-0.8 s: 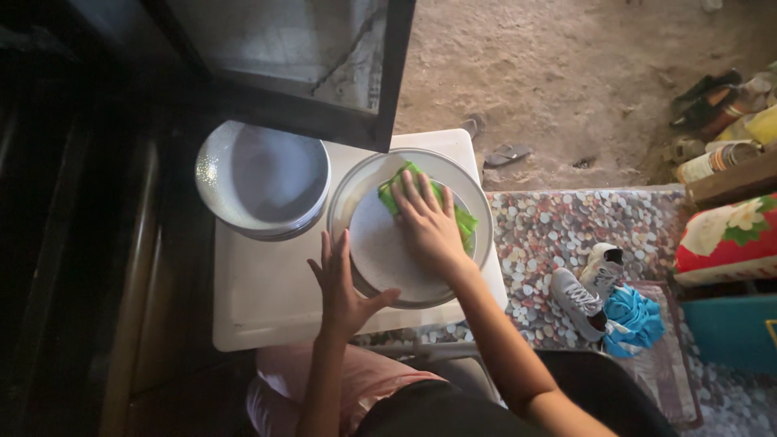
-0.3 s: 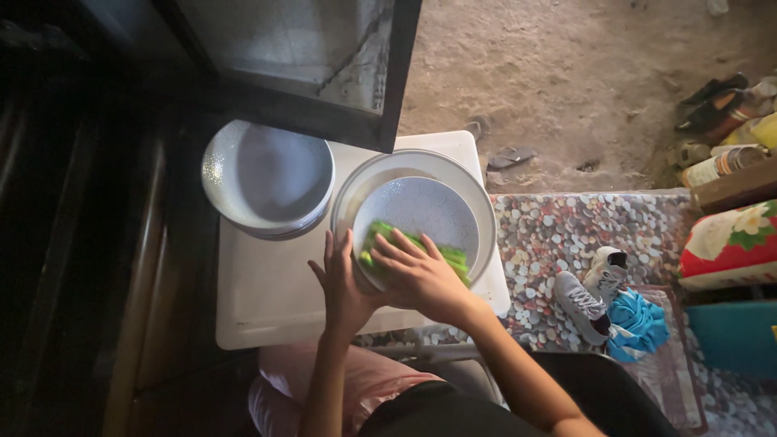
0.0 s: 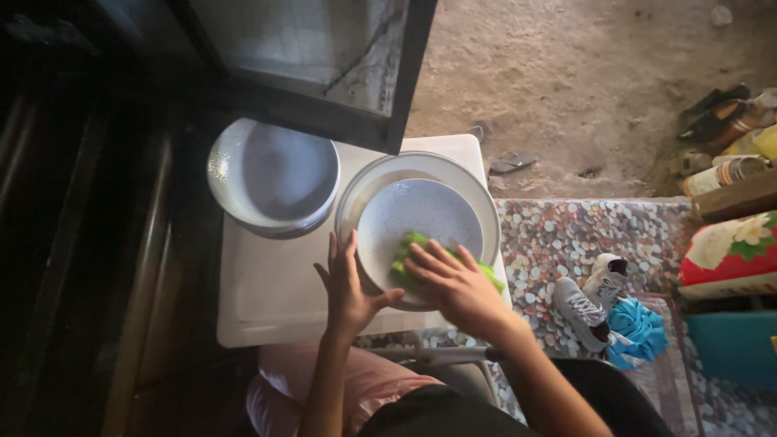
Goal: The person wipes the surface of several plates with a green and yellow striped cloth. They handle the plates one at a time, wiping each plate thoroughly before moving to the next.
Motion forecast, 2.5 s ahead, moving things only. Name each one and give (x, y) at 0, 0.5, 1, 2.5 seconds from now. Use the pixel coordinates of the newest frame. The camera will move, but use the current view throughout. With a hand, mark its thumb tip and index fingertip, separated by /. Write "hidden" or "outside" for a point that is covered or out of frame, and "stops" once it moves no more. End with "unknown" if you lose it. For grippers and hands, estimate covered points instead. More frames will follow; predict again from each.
green and yellow striped cloth: (442, 266) (452, 213) (413, 217) (428, 211)
right hand: (434, 292)/(404, 262) (434, 233)/(423, 201) (389, 237)/(376, 203) (400, 229)/(391, 192)

